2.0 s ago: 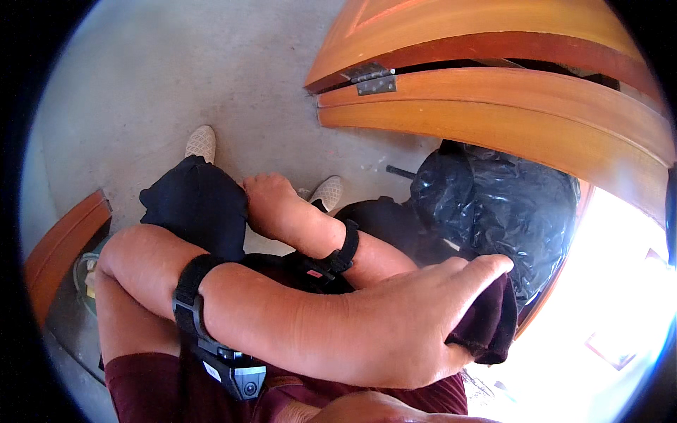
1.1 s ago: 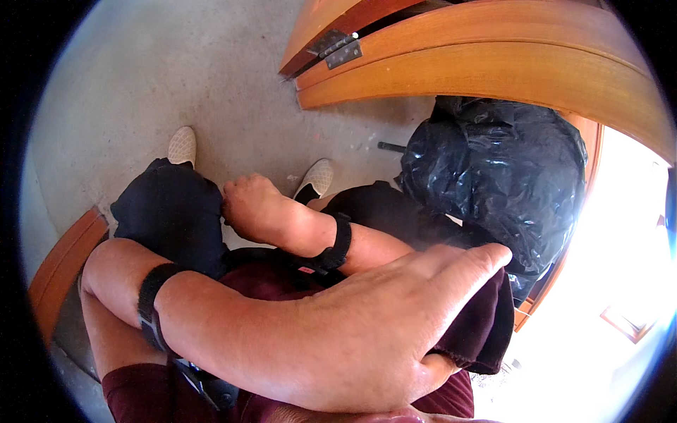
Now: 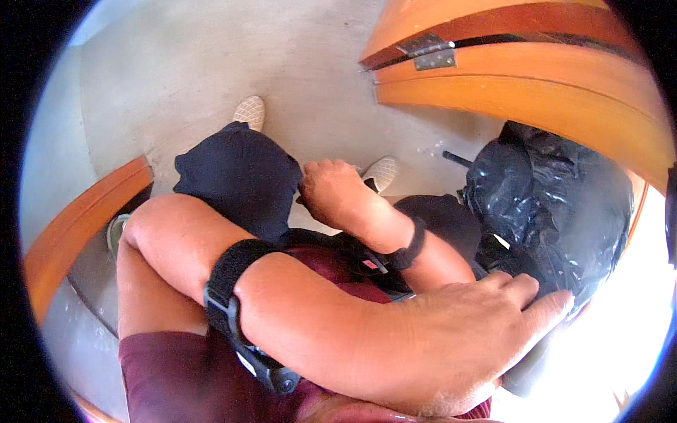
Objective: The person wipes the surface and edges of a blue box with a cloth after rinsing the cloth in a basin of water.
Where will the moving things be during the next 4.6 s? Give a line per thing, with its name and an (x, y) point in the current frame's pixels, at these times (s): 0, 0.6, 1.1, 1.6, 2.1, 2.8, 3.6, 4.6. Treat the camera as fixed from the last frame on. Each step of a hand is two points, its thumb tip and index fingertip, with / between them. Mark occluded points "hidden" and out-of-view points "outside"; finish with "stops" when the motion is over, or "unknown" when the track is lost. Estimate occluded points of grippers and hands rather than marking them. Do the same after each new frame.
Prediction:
dark purple cloth: (529, 365) (539, 306) (539, 295) (542, 337) (535, 345) (527, 330) (531, 279) (406, 122)
left hand: (486, 364)/(553, 286) (496, 352)/(576, 300) (514, 348)/(563, 299) (498, 350)/(539, 303) (508, 335)/(550, 287) (505, 336)/(545, 289) (501, 281)/(545, 222) (425, 135)/(429, 86)
right hand: (302, 199)/(313, 191) (303, 197)/(304, 191) (308, 201)/(311, 194) (309, 200)/(316, 188) (311, 202)/(313, 190) (311, 203)/(313, 185) (323, 200)/(325, 187) outside

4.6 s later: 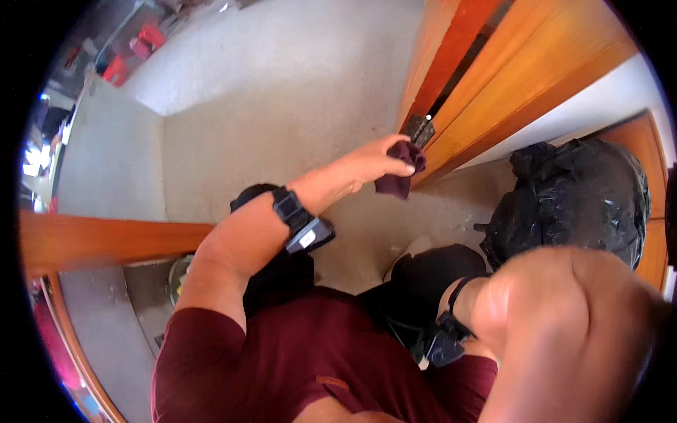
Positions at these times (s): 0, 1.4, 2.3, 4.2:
dark purple cloth: (400, 169) (409, 193) (407, 201) (418, 199)
left hand: (410, 171)/(412, 144) (418, 201)/(425, 167) (413, 211)/(422, 172) (422, 212)/(429, 173)
right hand: (589, 313)/(617, 283) (605, 321)/(625, 312) (616, 312)/(642, 302) unknown

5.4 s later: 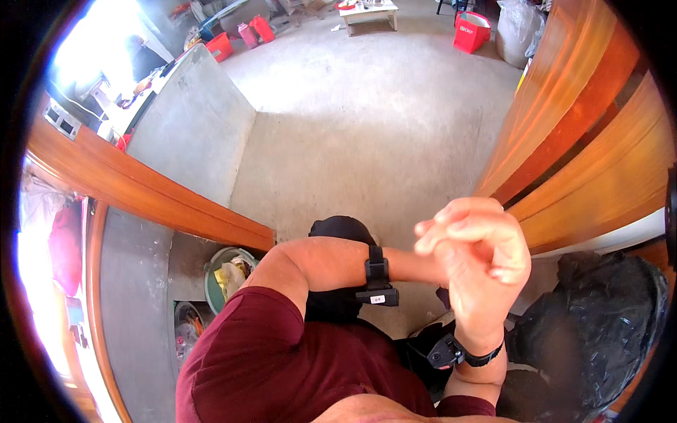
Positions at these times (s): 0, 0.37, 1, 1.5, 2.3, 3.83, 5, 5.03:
dark purple cloth: (444, 296) (467, 286) (467, 290) (468, 293) (464, 201) (462, 219) stops
left hand: (461, 299)/(481, 269) (461, 301)/(480, 270) (463, 304)/(485, 272) (463, 305)/(482, 277) (465, 203)/(478, 160) (476, 190)/(489, 179) stops
right hand: (442, 249)/(451, 234) outside/(446, 395) (555, 377)/(493, 379) (572, 394)/(569, 315) (540, 229)/(541, 177) (500, 255)/(527, 188) unknown

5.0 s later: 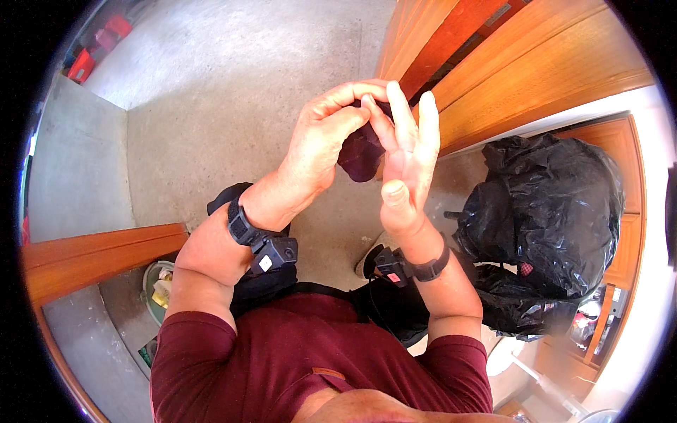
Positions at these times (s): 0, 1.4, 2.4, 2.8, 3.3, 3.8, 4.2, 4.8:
dark purple cloth: (362, 148) (364, 143) (358, 141) (354, 139) (412, 142) (443, 126) stops
left hand: (367, 108)/(389, 93) (364, 112)/(387, 94) (361, 107)/(380, 100) (357, 100)/(379, 92) (408, 119)/(430, 111) (445, 98)/(451, 106) stops

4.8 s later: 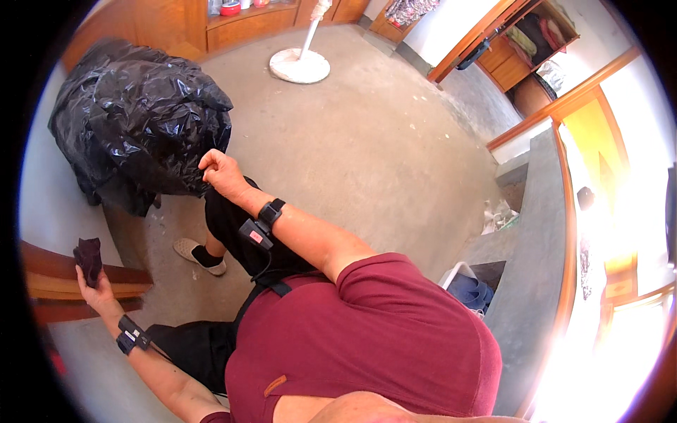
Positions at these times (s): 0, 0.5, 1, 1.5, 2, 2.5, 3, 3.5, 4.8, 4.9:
dark purple cloth: (89, 260) (90, 263) (91, 265) (92, 266) (92, 266) (92, 267) (93, 267) (92, 268) (93, 275) (98, 275)
left hand: (76, 267)/(80, 257) (77, 271)/(80, 261) (78, 271)/(80, 260) (78, 270)/(81, 260) (79, 270)/(81, 260) (79, 271)/(81, 260) (80, 272)/(82, 261) (80, 272)/(81, 262) (80, 281)/(82, 271) (106, 288)/(90, 275)

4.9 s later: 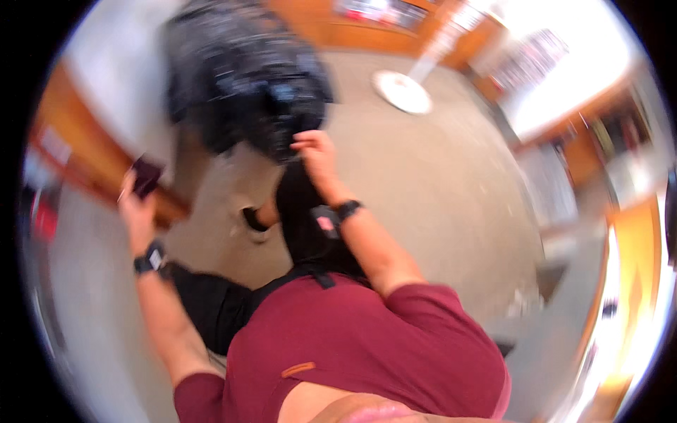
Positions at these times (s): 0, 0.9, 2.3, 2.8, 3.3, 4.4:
dark purple cloth: (146, 177) (143, 266) (150, 361) outside (112, 417) hidden
left hand: (146, 192)/(138, 171) (140, 275)/(134, 266) (147, 375)/(147, 359) unknown
right hand: (304, 146)/(301, 140) (213, 225)/(209, 232) (187, 169)/(190, 173) (111, 206)/(113, 205) (39, 226)/(43, 225) unknown

